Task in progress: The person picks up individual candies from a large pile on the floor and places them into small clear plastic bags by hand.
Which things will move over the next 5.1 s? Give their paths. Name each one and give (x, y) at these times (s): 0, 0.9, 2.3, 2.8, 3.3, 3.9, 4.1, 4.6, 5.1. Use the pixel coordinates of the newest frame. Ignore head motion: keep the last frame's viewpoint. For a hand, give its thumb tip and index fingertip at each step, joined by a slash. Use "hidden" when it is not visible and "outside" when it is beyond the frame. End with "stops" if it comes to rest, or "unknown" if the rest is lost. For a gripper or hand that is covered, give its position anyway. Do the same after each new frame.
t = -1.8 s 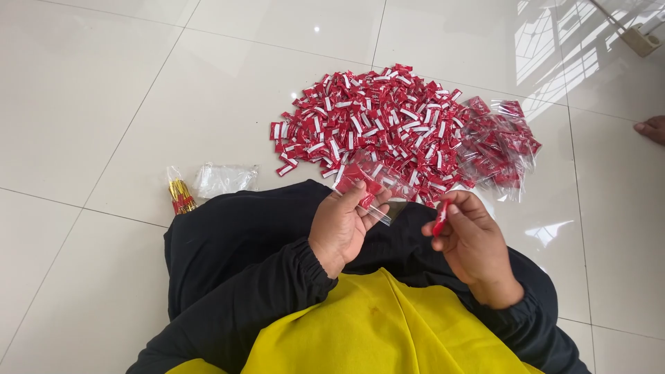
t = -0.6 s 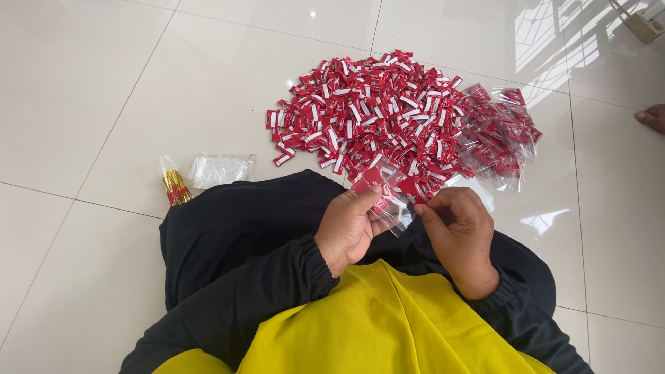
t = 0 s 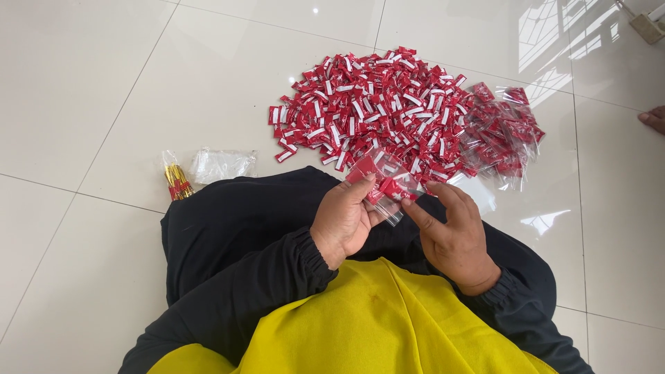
clear plastic bag with red candies: (380, 184) (374, 177) (385, 188) (391, 191) (396, 199) (397, 199) (397, 200) (393, 195) (418, 201)
red wrapped candy: (395, 190) (428, 199) (407, 191) (406, 185) (404, 180) (403, 178) (404, 180) (401, 177) (411, 187)
left hand: (374, 172)/(378, 166) (362, 169)/(370, 166) (375, 176)/(378, 163) (381, 184)/(384, 172) (393, 193)/(398, 181) (389, 190)/(393, 181) (391, 194)/(397, 185) (386, 188)/(392, 182) (391, 186)/(395, 177)
right hand: (429, 212)/(404, 199) (443, 216)/(451, 210) (438, 222)/(420, 209) (427, 225)/(410, 203) (424, 221)/(413, 198) (422, 228)/(402, 205) (418, 234)/(392, 214) (428, 225)/(413, 199) (453, 209)/(438, 206)

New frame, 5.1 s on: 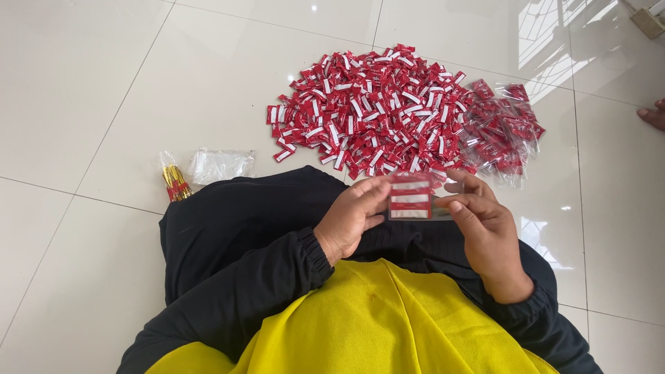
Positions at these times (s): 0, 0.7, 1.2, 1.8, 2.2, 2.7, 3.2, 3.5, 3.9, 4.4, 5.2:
clear plastic bag with red candies: (418, 196) (406, 204) (407, 212) (410, 221) (407, 218) (405, 215) (405, 217) (411, 218) (416, 219) (413, 216) (414, 212)
red wrapped candy: (410, 183) (396, 190) (398, 195) (402, 202) (403, 199) (403, 196) (401, 197) (406, 200) (410, 201) (404, 198) (403, 195)
left hand: (390, 182)/(395, 173) (393, 193)/(393, 181) (396, 198)/(397, 188) (403, 207)/(403, 200) (390, 196)/(395, 195) (387, 193)/(394, 191) (382, 196)/(388, 195) (395, 197)/(401, 197) (404, 211)/(409, 201) (394, 207)/(400, 194) (396, 201)/(398, 192)
right hand: (453, 204)/(437, 201) (436, 221)/(421, 210) (437, 234)/(424, 198) (418, 263)/(410, 215) (411, 267)/(406, 216) (405, 262)/(404, 208) (406, 261)/(402, 210) (418, 260)/(407, 225) (430, 259)/(417, 229) (428, 257)/(420, 225) (432, 218)/(443, 191)

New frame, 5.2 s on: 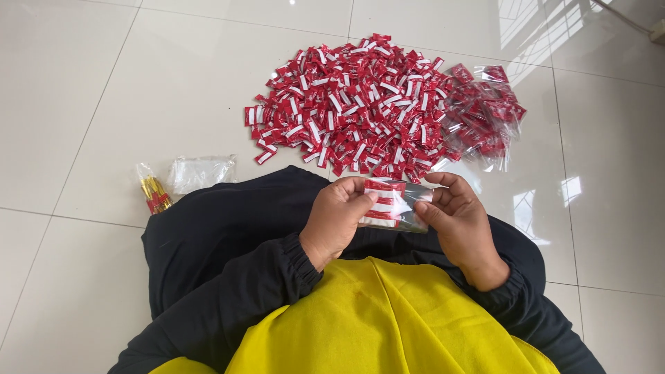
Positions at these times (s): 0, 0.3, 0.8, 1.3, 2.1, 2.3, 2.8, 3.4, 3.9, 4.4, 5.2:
clear plastic bag with red candies: (396, 205) (407, 179) (384, 190) (401, 211) (471, 175) (516, 189) (499, 180) (508, 169) (502, 165) stops
small clear plastic bag: hidden hidden hidden hidden hidden hidden hidden (447, 191) (448, 190) (446, 189) (337, 195)
left hand: (378, 195)/(380, 186) (361, 174)/(379, 187) (361, 173)/(375, 166) (381, 195)/(384, 188) (301, 172)/(309, 174) (305, 176)/(311, 178) (301, 178)/(309, 182) (302, 181)/(310, 185) (308, 181)/(315, 185) (308, 182)/(314, 186) (338, 184)/(342, 178)
right hand: (416, 209)/(426, 181) (438, 204)/(432, 191) (424, 195)/(423, 178) (434, 193)/(425, 185) (482, 176)/(487, 168) (532, 195)/(533, 192) (519, 191)/(527, 189) (502, 188)/(514, 189) (462, 198)/(469, 198) (451, 208)/(461, 203) (350, 207)/(347, 194)

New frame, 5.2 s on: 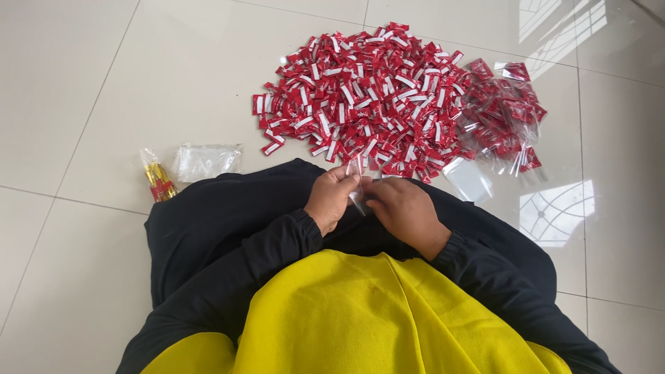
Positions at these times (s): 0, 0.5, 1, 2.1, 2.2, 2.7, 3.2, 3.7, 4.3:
small clear plastic bag: (357, 187) (359, 190) (341, 178) (342, 177) (342, 177) (340, 173) (340, 162) (365, 162) (367, 164)
red wrapped candy: hidden hidden hidden hidden hidden (407, 153) (409, 174) (448, 190) (422, 190)
left hand: (364, 177)/(367, 170) (356, 180)/(358, 179) (329, 170)/(334, 165) (331, 166)/(331, 164) (330, 166)/(331, 164) (329, 162)/(329, 162) (331, 149)/(330, 149) (354, 147)/(359, 147) (359, 151)/(364, 153)
right hand: (374, 200)/(372, 187) (370, 194)/(367, 192) (388, 168)/(393, 179) (385, 177)/(374, 171) (387, 176)/(379, 172) (408, 165)/(405, 148) (420, 179)/(423, 167) (457, 200)/(450, 209) (429, 212)/(422, 216)

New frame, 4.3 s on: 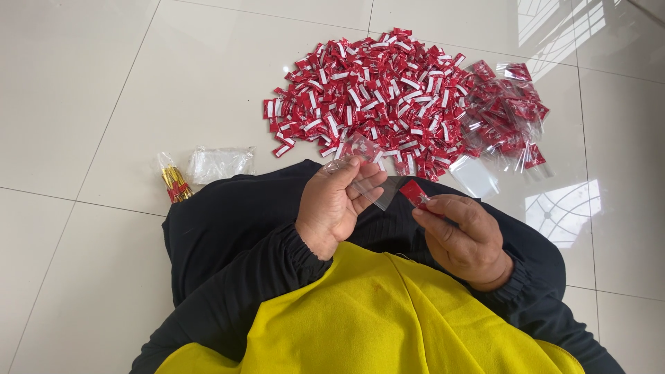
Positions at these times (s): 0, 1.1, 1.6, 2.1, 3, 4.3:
small clear plastic bag: (365, 171) (381, 183) (385, 185) (387, 184) (381, 190) (349, 191)
red wrapped candy: (417, 195) (380, 194) (380, 193) (381, 176) (387, 172) (346, 173)
left hand: (355, 159)/(360, 161) (369, 166)/(376, 160) (372, 177)/(380, 163) (373, 179)/(384, 161) (368, 182)/(373, 175) (340, 172)/(337, 174)
right hand: (424, 217)/(417, 221) (414, 220)/(390, 207) (411, 221)/(386, 204) (408, 216)/(384, 194) (417, 224)/(394, 196) (400, 225)/(382, 203)

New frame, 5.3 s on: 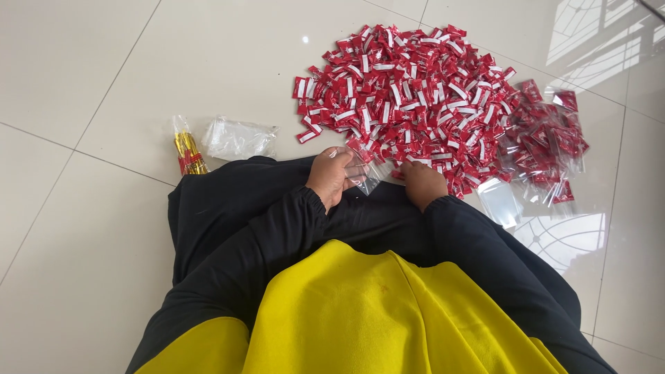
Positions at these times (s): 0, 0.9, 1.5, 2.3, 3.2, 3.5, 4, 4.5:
small clear plastic bag: (363, 166) (369, 159) (368, 161) (365, 158) (372, 163) (372, 162) (382, 168) (384, 171)
red wrapped candy: (359, 149) (368, 142) (366, 143) (364, 141) (373, 146) (373, 145) (381, 151) (383, 154)
red wrapped candy: hidden (430, 183) (435, 181) (422, 199) (378, 176) stops
left hand: (351, 152)/(349, 151) (359, 151)/(358, 145) (360, 152)/(360, 146) (361, 148)/(359, 146) (368, 153)/(366, 150) (368, 150)/(365, 148) (375, 160)/(374, 157) (380, 165)/(381, 160)
right hand: (409, 177)/(403, 174) (438, 187)/(439, 180) (441, 190)/(445, 171) (422, 202)/(422, 170) (393, 187)/(397, 174) (406, 197)/(390, 184) (406, 196)/(382, 180) (405, 196)/(381, 184)

